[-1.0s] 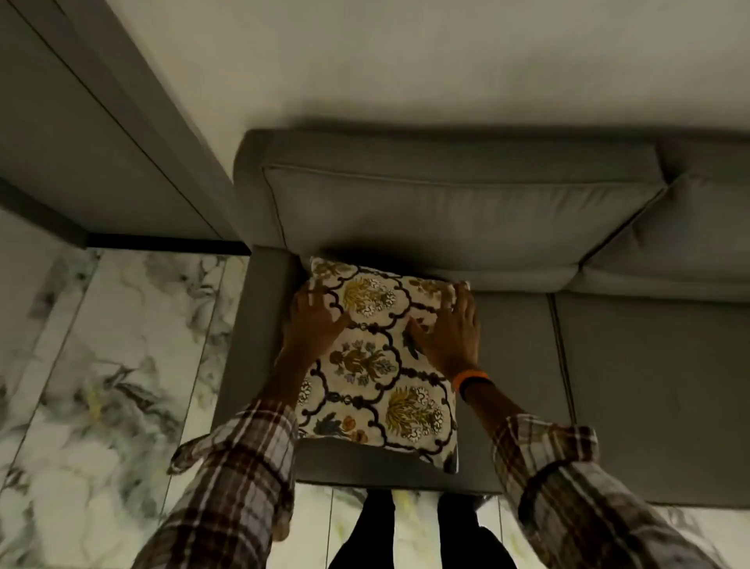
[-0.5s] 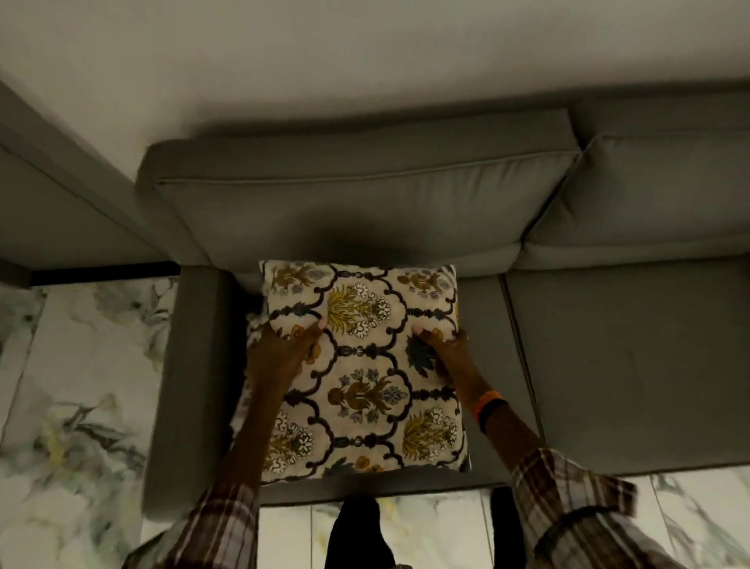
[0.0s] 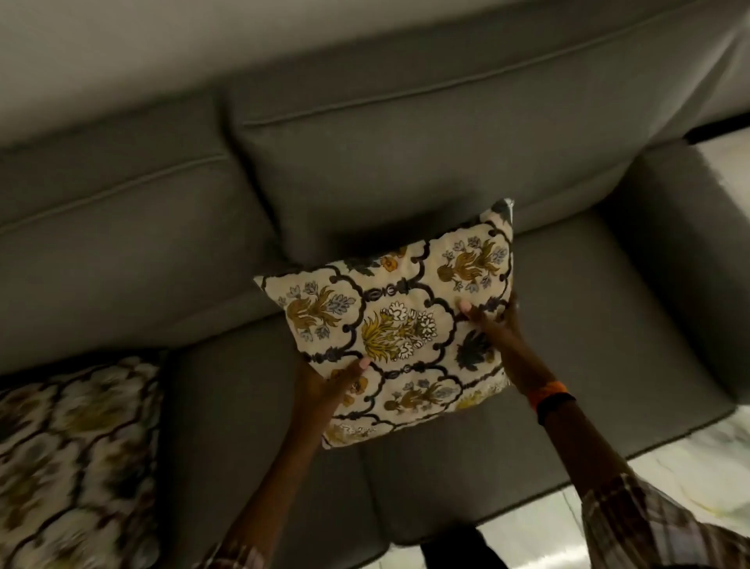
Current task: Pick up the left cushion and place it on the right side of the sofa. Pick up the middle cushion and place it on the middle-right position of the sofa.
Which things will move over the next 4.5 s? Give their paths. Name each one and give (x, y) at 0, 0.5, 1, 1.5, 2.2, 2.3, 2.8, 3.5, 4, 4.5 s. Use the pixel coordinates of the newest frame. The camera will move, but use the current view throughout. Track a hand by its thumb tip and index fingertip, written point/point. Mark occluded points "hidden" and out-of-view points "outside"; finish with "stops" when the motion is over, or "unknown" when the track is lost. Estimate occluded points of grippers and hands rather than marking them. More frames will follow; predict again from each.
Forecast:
floral patterned cushion: (398, 334) (541, 250) (562, 234) (576, 237) stops
floral patterned cushion: (73, 467) (73, 467) (73, 467) (73, 467) (73, 467) (90, 467) (152, 441) (323, 293) (325, 293) (342, 304)
left hand: (365, 366)/(351, 345) (538, 282)/(497, 250) (563, 264)/(515, 229) (433, 349)/(402, 315) outside outside (12, 494)/(11, 459) (287, 362)/(261, 326) (269, 367)/(210, 345) (64, 510)/(32, 470)
right hand: (459, 307)/(482, 280) (634, 209)/(650, 195) (667, 210)/(677, 207) (447, 341)/(476, 329) (26, 476)/(100, 417) (39, 466)/(123, 423) (128, 437)/(195, 398) (370, 331)/(393, 283) (345, 351)/(391, 318) (80, 504)/(125, 451)

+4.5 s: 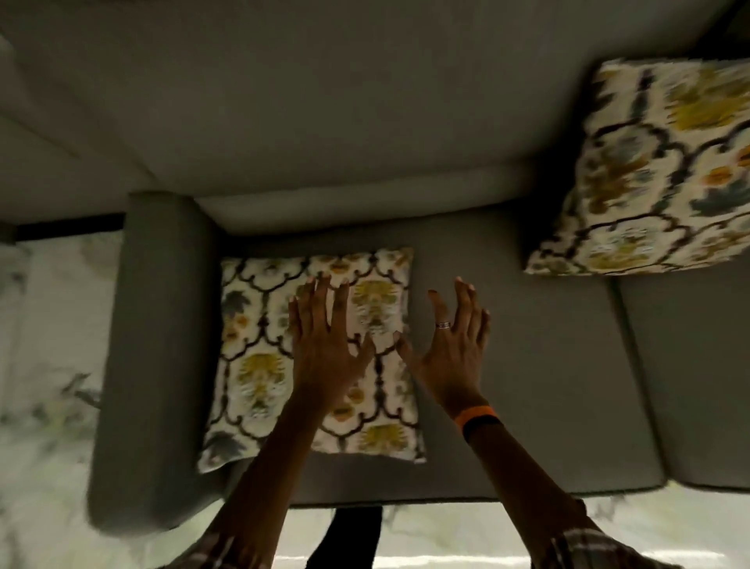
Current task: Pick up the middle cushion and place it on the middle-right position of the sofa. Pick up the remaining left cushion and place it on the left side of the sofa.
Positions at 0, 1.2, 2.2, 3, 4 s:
floral patterned cushion: (674, 174) (674, 174) (674, 174) (657, 158) outside
floral patterned cushion: (314, 358) (319, 222) (296, 255) (296, 255) hidden
left hand: (372, 334)/(341, 286) (261, 279)/(173, 242) (429, 274)/(413, 201) (699, 213)/(560, 175) outside
right hand: (396, 332)/(429, 292) (330, 268)/(399, 221) (455, 269)/(486, 209) (705, 224)/outside outside

